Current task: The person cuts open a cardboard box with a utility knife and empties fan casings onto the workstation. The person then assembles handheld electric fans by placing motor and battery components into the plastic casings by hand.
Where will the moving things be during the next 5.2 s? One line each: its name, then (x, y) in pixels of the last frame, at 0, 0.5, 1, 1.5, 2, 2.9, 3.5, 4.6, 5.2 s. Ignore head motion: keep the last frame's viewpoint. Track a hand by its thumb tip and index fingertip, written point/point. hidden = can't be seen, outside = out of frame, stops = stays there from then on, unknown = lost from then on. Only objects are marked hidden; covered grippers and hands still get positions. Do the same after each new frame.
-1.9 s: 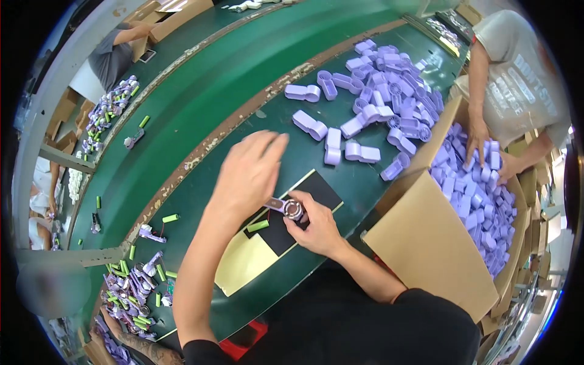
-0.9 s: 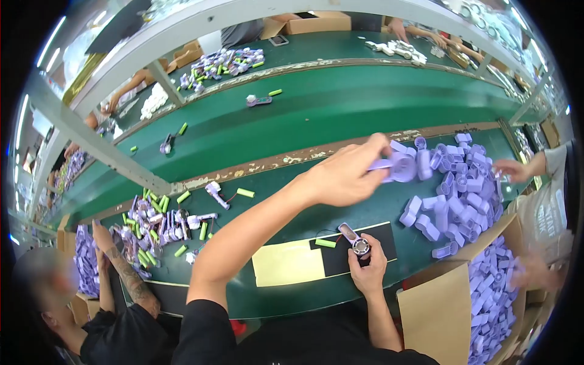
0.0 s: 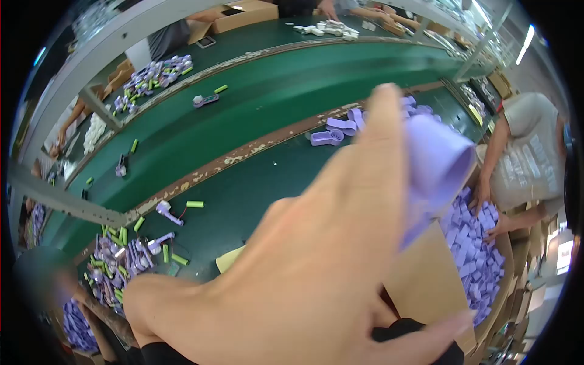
purple fan motor assembly with green battery: (299, 222) (290, 219) (281, 196) (250, 193) (253, 200) (253, 204) (253, 204) (278, 211) (253, 189)
purple plastic fan casing: (433, 173) (224, 210) (213, 216) (211, 215) (210, 210) (212, 210) stops
purple fan motor assembly with green battery: (204, 100) (204, 100) (204, 100) (204, 100) (218, 95) (234, 90) (147, 166) hidden hidden
purple fan motor assembly with green battery: (121, 166) (121, 166) (121, 166) (121, 166) (121, 166) (145, 135) (108, 169) (161, 268) hidden
purple fan motor assembly with green battery: (85, 193) (85, 193) (85, 193) (85, 193) (85, 193) (85, 193) (111, 164) hidden hidden
left hand: (364, 311)/(381, 212) (236, 215)/(217, 199) (222, 218)/(208, 207) (220, 221)/(208, 207) (214, 221)/(204, 200) (163, 141)/(149, 139) (123, 170)/(112, 174) (166, 266)/(153, 259) (215, 216)/(204, 209)
right hand: (315, 240)/(321, 223) (294, 235)/(300, 217) (290, 209)/(294, 193) (262, 205)/(265, 190) (264, 214)/(264, 195) (243, 93)/(238, 82) (179, 172)/(170, 159) (284, 222)/(289, 210) (262, 199)/(260, 181)

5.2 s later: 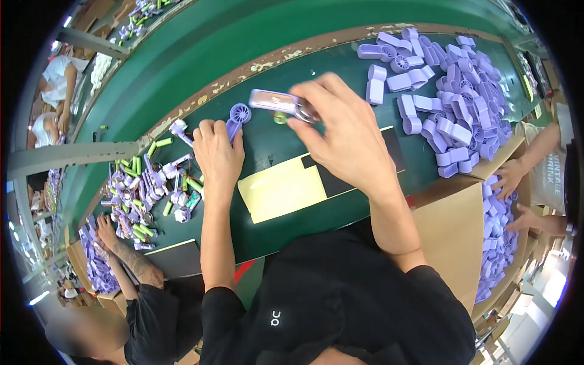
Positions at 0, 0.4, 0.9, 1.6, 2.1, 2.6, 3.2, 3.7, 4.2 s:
purple fan motor assembly with green battery: (287, 104) (306, 100) (359, 122) (334, 139) (299, 126) (312, 154) (317, 161) (303, 128) (280, 126)
purple plastic fan casing: (236, 121) (231, 148) (269, 145) (317, 158) (306, 152) (296, 159) (303, 157) (308, 156) (297, 151)
left hand: (237, 134)/(223, 126) (243, 153)/(231, 141) (247, 146)/(281, 135) (287, 153)/(326, 144) (308, 176)/(313, 135) (292, 183)/(305, 141) (273, 171)/(290, 128) (297, 186)/(289, 128) (297, 174)/(274, 124)
right hand: (298, 118)/(298, 94) (331, 110)/(320, 70) (368, 139)/(368, 105) (356, 127)/(330, 113) (333, 105)/(293, 98) (337, 130)/(310, 120) (335, 143)/(313, 121) (328, 113)/(293, 94) (307, 107)/(269, 94)

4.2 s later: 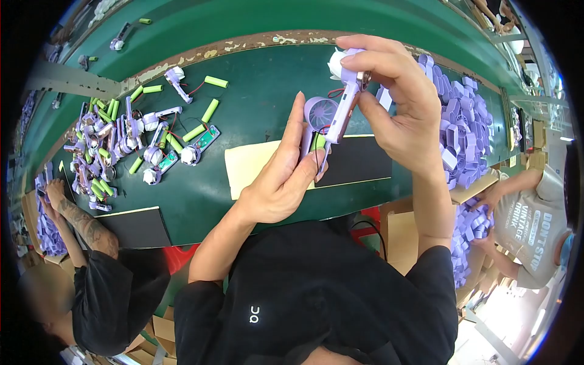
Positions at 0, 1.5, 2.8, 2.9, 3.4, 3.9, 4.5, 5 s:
purple fan motor assembly with green battery: (348, 96) (336, 114) (286, 112) (280, 110) (280, 110) (245, 131) (330, 131) hidden
purple plastic fan casing: (317, 130) (311, 130) (266, 116) (263, 117) (263, 120) (227, 139) (306, 132) (312, 126)
small black foam pad: hidden hidden (306, 147) (307, 148) (313, 157) (356, 163) (340, 146) (326, 145)
left hand: (317, 153)/(303, 96) (308, 151)/(300, 100) (268, 134)/(249, 101) (268, 134)/(249, 101) (267, 136)/(251, 102) (236, 152)/(227, 123) (308, 155)/(289, 105) (310, 155)/(293, 100)
right hand: (359, 90)/(345, 61) (326, 136)/(327, 126) (311, 158)/(297, 138) (313, 161)/(299, 142) (324, 160)/(325, 155) (359, 169)/(363, 166) (348, 161)/(350, 143) (344, 146)/(345, 138)

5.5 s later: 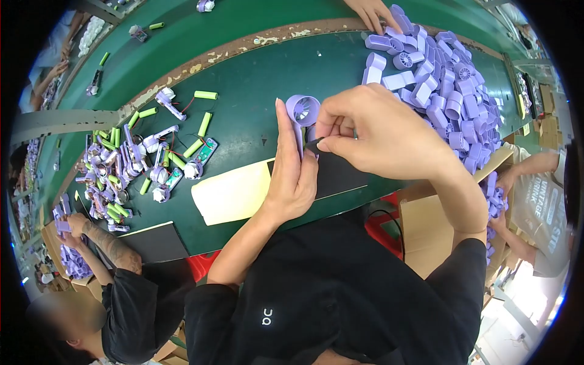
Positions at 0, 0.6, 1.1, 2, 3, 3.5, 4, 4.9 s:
purple plastic fan casing: (302, 123) (300, 117) (300, 116) (308, 121) (307, 119) (293, 112) (291, 124) (288, 121)
small black foam pad: (313, 145) (311, 142) (308, 139) hidden hidden hidden hidden (291, 136)
left hand: (307, 152)/(278, 104) (303, 152)/(275, 98) (310, 149)/(277, 99) (309, 153)/(286, 100) (309, 158)/(280, 106) (296, 149)/(260, 101) (291, 142)/(270, 95) (277, 130)/(283, 102)
right hand: (336, 136)/(337, 135) (332, 139)/(328, 137) (318, 136)/(316, 129) (312, 145)/(314, 137) (317, 142)/(317, 135) (301, 137)/(311, 101) (338, 129)/(340, 99) (326, 135)/(333, 103)

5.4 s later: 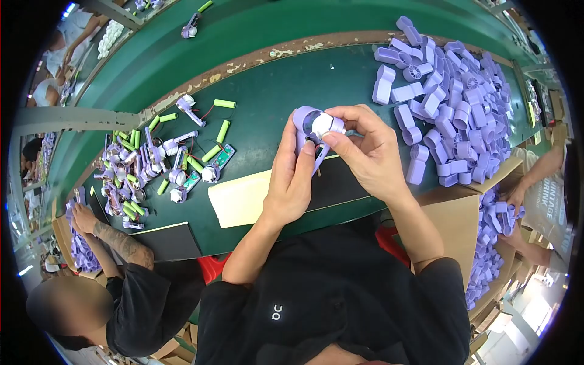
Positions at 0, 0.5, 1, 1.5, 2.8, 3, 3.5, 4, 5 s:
purple fan motor assembly with green battery: (326, 138) (338, 138) (356, 157) hidden (206, 38) (225, 58) (266, 79) stops
purple plastic fan casing: (305, 132) (316, 136) (341, 155) (341, 156) (211, 47) (218, 58) (256, 81) stops
purple fan motor assembly with green battery: outside outside outside outside outside outside outside outside (172, 120)
purple fan motor assembly with green battery: (194, 12) (194, 12) (194, 12) (194, 12) (194, 12) (194, 12) (194, 12) outside (180, 148)
purple fan motor assembly with green battery: (191, 26) (191, 26) (191, 26) (191, 26) (191, 26) (191, 26) (191, 26) outside (116, 175)
left hand: (306, 142)/(302, 111) (321, 155)/(302, 110) (343, 167)/(338, 121) (351, 172)/(339, 139) (208, 45)/(216, 43) (224, 61)/(221, 60) (268, 84)/(243, 71) outside (139, 181)/(125, 172)
right hand: (325, 138)/(325, 114) (333, 132)/(340, 113) (346, 113)/(336, 111) (339, 109)/(345, 125) (337, 90)/(346, 76) (358, 34)/(366, 21) outside outside (183, 161)/(176, 136)

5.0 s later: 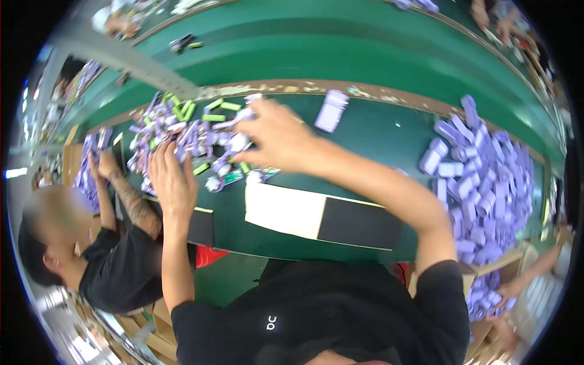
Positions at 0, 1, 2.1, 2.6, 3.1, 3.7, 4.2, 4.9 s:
yellow backing sheet with black foam pads: (322, 217) (322, 217) (322, 217) (359, 211) (356, 230) stops
purple fan motor assembly with green battery: (239, 143) (252, 162) stops
purple plastic fan casing: hidden (407, 194) (298, 196) (282, 290) (338, 213) (340, 225) (340, 215) (348, 206)
purple fan motor assembly with green battery: (259, 109) (259, 109) (259, 109) (259, 109) (259, 109) (259, 109) (257, 109) (300, 123)
left hand: (185, 158)/(174, 142) (394, 193)/(403, 176) (291, 191)/(296, 179) (264, 281)/(265, 251) (335, 201)/(343, 194) (340, 214)/(347, 206) (337, 207)/(348, 191) (342, 204)/(356, 188)
right hand: (242, 160)/(242, 133) (349, 253)/(357, 237) (337, 204)/(334, 186) (374, 238)/(371, 227) (357, 263)/(351, 265) (378, 243)/(390, 222) (268, 110)/(247, 95) (312, 133)/(312, 110)

